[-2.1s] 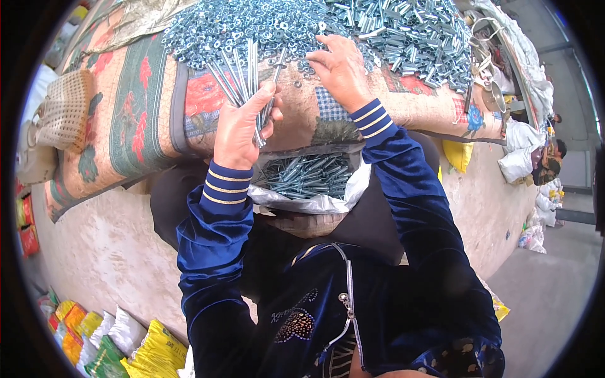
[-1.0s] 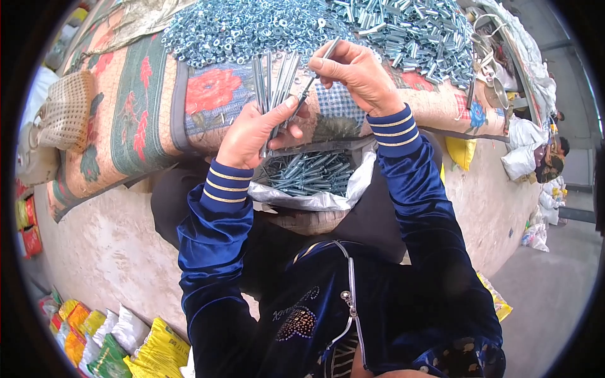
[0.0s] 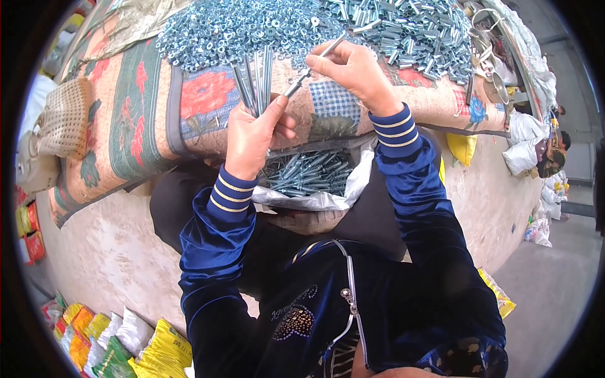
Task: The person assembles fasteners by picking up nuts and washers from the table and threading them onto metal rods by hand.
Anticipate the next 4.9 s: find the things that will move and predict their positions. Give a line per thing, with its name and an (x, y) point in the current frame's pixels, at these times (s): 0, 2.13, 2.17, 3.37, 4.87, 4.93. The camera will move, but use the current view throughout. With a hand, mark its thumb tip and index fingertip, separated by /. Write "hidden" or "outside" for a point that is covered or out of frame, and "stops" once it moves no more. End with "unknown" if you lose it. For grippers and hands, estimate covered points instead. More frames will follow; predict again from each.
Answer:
long metal bolt: hidden (276, 84) (277, 84) (289, 104) (277, 95) (281, 94)
left hand: (285, 100)/(287, 103) (277, 97)/(283, 99) stops
right hand: (309, 62)/(311, 60) (389, 55)/(399, 58) (388, 54)/(398, 56) (310, 81)/(306, 77) (315, 48)/(314, 51) (309, 55)/(304, 54)

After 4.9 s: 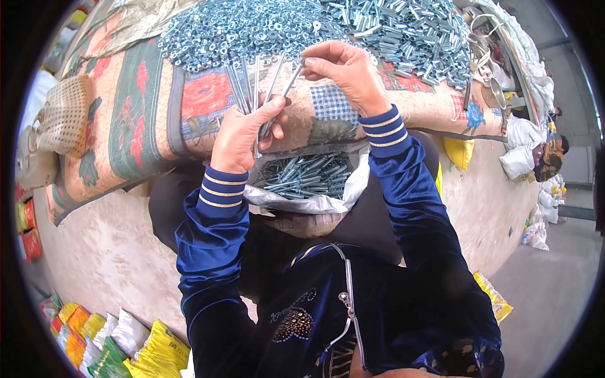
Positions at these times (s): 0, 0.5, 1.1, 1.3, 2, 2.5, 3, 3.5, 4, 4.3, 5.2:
bunch of long metal bolts: (249, 91) (220, 87) (215, 90) (226, 87) (250, 89) (244, 86) (269, 93) (257, 90) (264, 89) (264, 88) (265, 99)
long metal bolt: (284, 96) (249, 83) (242, 86) (256, 87) (287, 100) (281, 90) (322, 74) (314, 75) (319, 73) (321, 69) hidden
left hand: (279, 98)/(283, 102) (246, 85)/(247, 87) (239, 85)/(241, 86) (252, 88)/(256, 89) (272, 91)/(282, 95) (266, 85)/(279, 90) (291, 94)/(305, 103) (285, 99)/(285, 104) (290, 100)/(288, 102) (291, 101)/(290, 106) (293, 105)/(298, 111)
right hand: (312, 58)/(307, 57) (279, 55)/(275, 43) (276, 65)/(278, 60) (285, 54)/(287, 51) (311, 60)/(310, 48) (283, 89)/(282, 86) (333, 53)/(323, 56) (322, 65)/(324, 73) (324, 60)/(318, 64) (315, 76)/(314, 74) (359, 61)/(352, 59)

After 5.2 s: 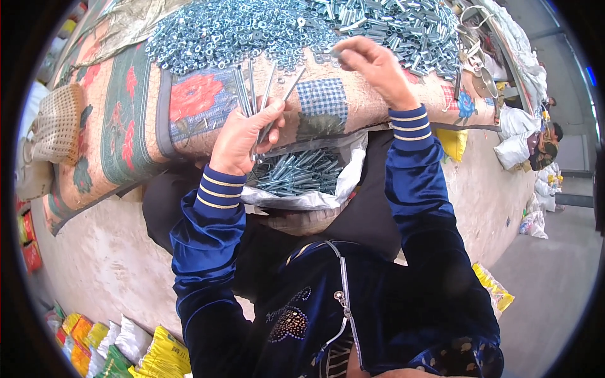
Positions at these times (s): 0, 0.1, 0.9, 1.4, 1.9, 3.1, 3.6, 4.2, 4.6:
bunch of long metal bolts: (251, 96) (254, 97) (229, 87) (220, 87) (233, 90) (232, 85) (262, 90) (250, 91) (248, 88)
long metal bolt: (286, 95) (292, 96) (265, 91) (253, 85) (272, 91) (271, 101) (306, 70) (309, 67) (303, 71)
short metal sleeve: (334, 53) (318, 69) (254, 115) (245, 114) (255, 121) (261, 116) (292, 93) (289, 91) (285, 90)
left hand: (280, 101)/(286, 107) (284, 104)/(290, 112) (256, 89)/(265, 95) (248, 86)/(252, 91) (268, 97)/(262, 101) (259, 86)/(266, 91) (284, 96)/(295, 110) (283, 101)/(281, 106) (278, 100)/(276, 104)
right hand: (345, 55)/(339, 53) (329, 65)/(319, 61) (320, 58)/(323, 56) (308, 54)/(312, 51) (302, 53)/(299, 49) (290, 67)/(286, 58) (307, 56)/(304, 57) (313, 48)/(310, 56) (305, 60)/(307, 63)

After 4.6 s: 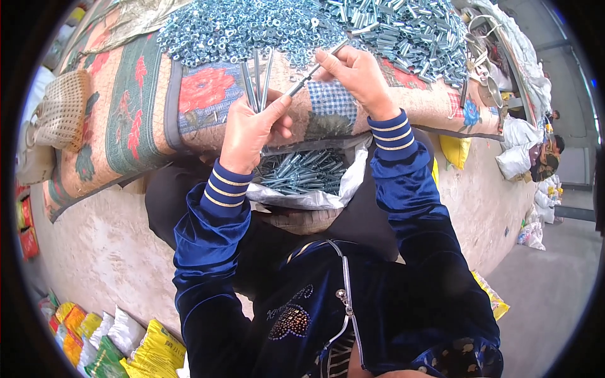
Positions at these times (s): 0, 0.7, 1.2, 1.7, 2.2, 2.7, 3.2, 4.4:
bunch of long metal bolts: (258, 85) (260, 86) (255, 86) (266, 92) (264, 87) (240, 86) (238, 86) (232, 86)
long metal bolt: hidden hidden hidden (295, 97) (289, 99) (263, 89) (262, 88) (261, 82)
short metal sleeve: hidden hidden hidden (351, 55) (279, 117) (257, 113) (256, 112) (253, 109)
left hand: (288, 99)/(286, 102) (287, 99)/(284, 102) (266, 91)/(277, 98) (290, 101)/(296, 105) (285, 90)/(289, 97) (261, 86)/(270, 91) (260, 85)/(268, 90) (256, 83)/(263, 87)
right hand: (316, 61)/(317, 63) (318, 59)/(311, 56) (388, 59)/(394, 55) (363, 49)/(356, 46) (298, 99)/(296, 95) (350, 62)/(354, 61) (311, 61)/(315, 57) (287, 43)/(286, 39)

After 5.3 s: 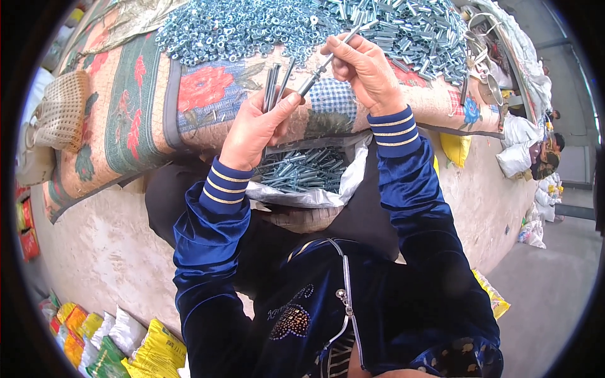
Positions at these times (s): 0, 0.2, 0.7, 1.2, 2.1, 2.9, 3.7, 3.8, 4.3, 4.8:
bunch of long metal bolts: (274, 89) (257, 88) (262, 87) (265, 87) (280, 92) (248, 94) (260, 92) (262, 91) (225, 93) (196, 100)
long metal bolt: (326, 63) (320, 67) (315, 68) (318, 75) hidden hidden hidden hidden hidden hidden
long metal bolt: hidden hidden hidden hidden (302, 94) (264, 84) (282, 89) (285, 89) (241, 79) (202, 77)
short metal sleeve: (306, 87) (297, 89) (294, 90) (302, 102) hidden hidden hidden hidden hidden hidden
short metal sleeve: hidden hidden hidden hidden (314, 81) (262, 107) (272, 112) (273, 114) (242, 101) (208, 95)
left hand: (295, 100)/(298, 104) (289, 99)/(290, 101) (289, 101)/(288, 102) (277, 99)/(279, 98) (291, 101)/(294, 108) (259, 87)/(264, 88) (275, 91)/(276, 94) (278, 93)/(278, 95) (240, 80)/(243, 80) (195, 79)/(199, 77)
right hand: (333, 43)/(324, 52) (324, 45)/(313, 53) (317, 61)/(314, 63) (309, 97)/(310, 88) (323, 80)/(310, 67) (341, 52)/(347, 50) (312, 52)/(309, 49) (309, 56)/(302, 51) (269, 44)/(261, 34) (249, 60)/(245, 57)

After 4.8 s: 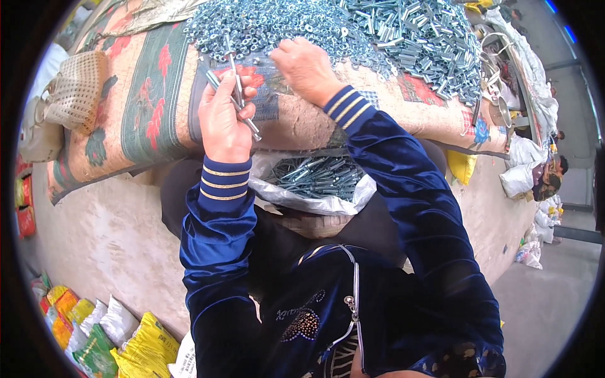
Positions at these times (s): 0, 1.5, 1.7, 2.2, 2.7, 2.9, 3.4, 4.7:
bunch of long metal bolts: (227, 96) (293, 89) (308, 103) (320, 96) (301, 93) (298, 94) (298, 92) (286, 103)
long metal bolt: (234, 74) (320, 88) (329, 86) (358, 76) (356, 78) (351, 75) (348, 79) hidden
short metal sleeve: (239, 93) hidden hidden (340, 97) (331, 94) (327, 93) (329, 94) hidden
left hand: (228, 75)/(232, 74) (313, 96)/(311, 98) (321, 97)/(326, 104) (330, 104)/(338, 116) (324, 101)/(319, 103) (321, 99)/(317, 101) (321, 101)/(317, 105) (289, 88)/(300, 88)
right hand: (279, 63)/(275, 60) (329, 82)/(327, 82) (340, 63)/(331, 73) (379, 50)/(364, 56) (358, 67)/(345, 71) (351, 62)/(342, 67) (352, 64)/(344, 66) (411, 72)/(411, 70)

